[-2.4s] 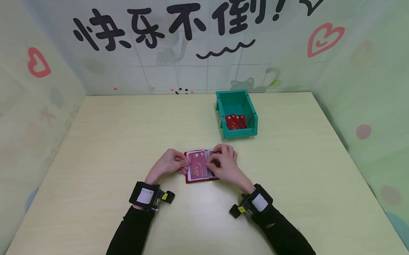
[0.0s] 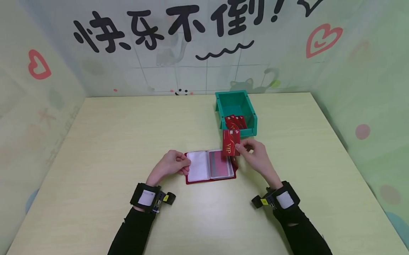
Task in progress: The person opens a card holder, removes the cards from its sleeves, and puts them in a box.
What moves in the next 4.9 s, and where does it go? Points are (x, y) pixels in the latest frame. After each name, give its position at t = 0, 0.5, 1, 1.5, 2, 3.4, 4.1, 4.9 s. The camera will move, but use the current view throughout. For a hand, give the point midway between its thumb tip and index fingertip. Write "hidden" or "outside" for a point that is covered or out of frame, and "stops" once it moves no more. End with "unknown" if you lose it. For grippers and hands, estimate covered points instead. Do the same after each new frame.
red VIP card: (231, 142) (238, 117) (231, 120) (230, 122) hidden (240, 123) stops
left hand: (188, 163) (188, 163) (188, 163) (188, 163) (188, 163) (209, 164) (209, 162) (208, 161)
right hand: (233, 147) (239, 116) (231, 117) (230, 123) (223, 117) (215, 151) (218, 150) (218, 149)

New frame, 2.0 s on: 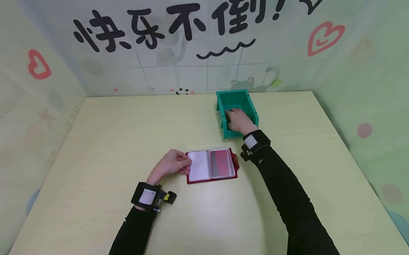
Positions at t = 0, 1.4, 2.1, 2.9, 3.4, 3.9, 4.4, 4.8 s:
red VIP card: (220, 164) (220, 164) (220, 164) (217, 163) (210, 162) (201, 164) stops
left hand: (189, 162) (210, 164) (210, 162) (209, 160) (204, 148) (198, 151) (191, 162) (192, 164)
right hand: (224, 117) (216, 150) (219, 150) (220, 149) (211, 160) (207, 160) (205, 160) (204, 163)

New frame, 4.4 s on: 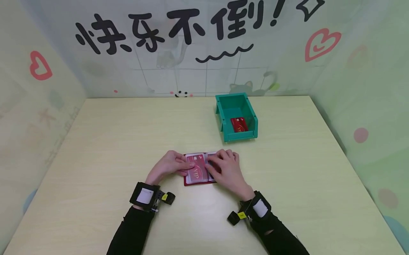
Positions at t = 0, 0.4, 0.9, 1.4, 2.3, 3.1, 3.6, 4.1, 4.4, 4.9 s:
red VIP card: (197, 169) (197, 168) (198, 168) (200, 168) (209, 165) (236, 122) (235, 122) (234, 123) (234, 123) hidden
right hand: (203, 162) (201, 165) (203, 165) (205, 165) (212, 162) (237, 114) (235, 114) (235, 118) (236, 123) (235, 124)

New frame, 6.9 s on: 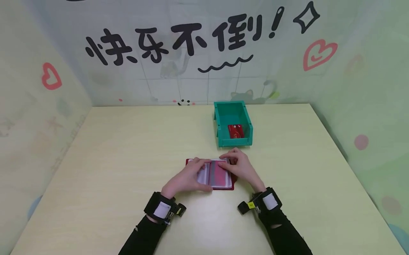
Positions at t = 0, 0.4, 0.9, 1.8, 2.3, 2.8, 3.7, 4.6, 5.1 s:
red VIP card: (218, 174) (219, 173) (218, 173) (217, 172) (216, 172) (214, 169) (202, 170) stops
left hand: (209, 173) (212, 172) (211, 171) (211, 169) (210, 168) (209, 166) (197, 164) (193, 172) (193, 171)
right hand: (216, 160) (218, 158) (218, 158) (220, 155) (220, 155) (216, 158) (208, 163) (206, 172) (207, 170)

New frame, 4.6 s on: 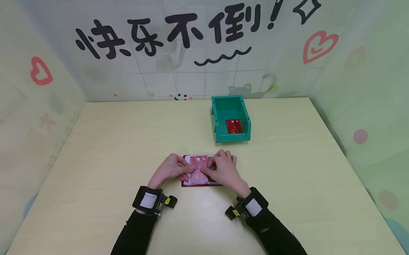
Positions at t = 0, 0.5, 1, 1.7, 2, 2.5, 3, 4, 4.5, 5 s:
red VIP card: (199, 170) (199, 170) (200, 170) (203, 169) (206, 169) (212, 167) (228, 148) (232, 118) (228, 123) hidden
right hand: (203, 169) (205, 167) (205, 165) (208, 165) (209, 164) (212, 163) (228, 144) (230, 110) (227, 122) (226, 126)

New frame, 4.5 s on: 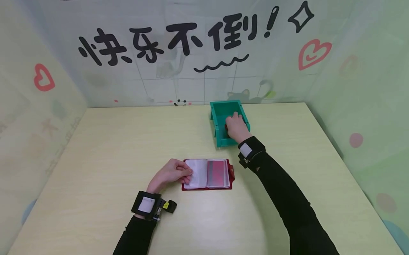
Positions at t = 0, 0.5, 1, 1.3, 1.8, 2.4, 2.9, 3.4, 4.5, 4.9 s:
red VIP card: (227, 127) hidden hidden hidden (235, 131) stops
left hand: (191, 172) (190, 172) (190, 172) (190, 172) (189, 172) (186, 170) (196, 167) (204, 172) (204, 173) (203, 167)
right hand: (226, 127) (225, 131) (225, 131) (225, 123) (214, 156) (213, 162) (214, 162) (216, 162) (218, 161) (208, 168)

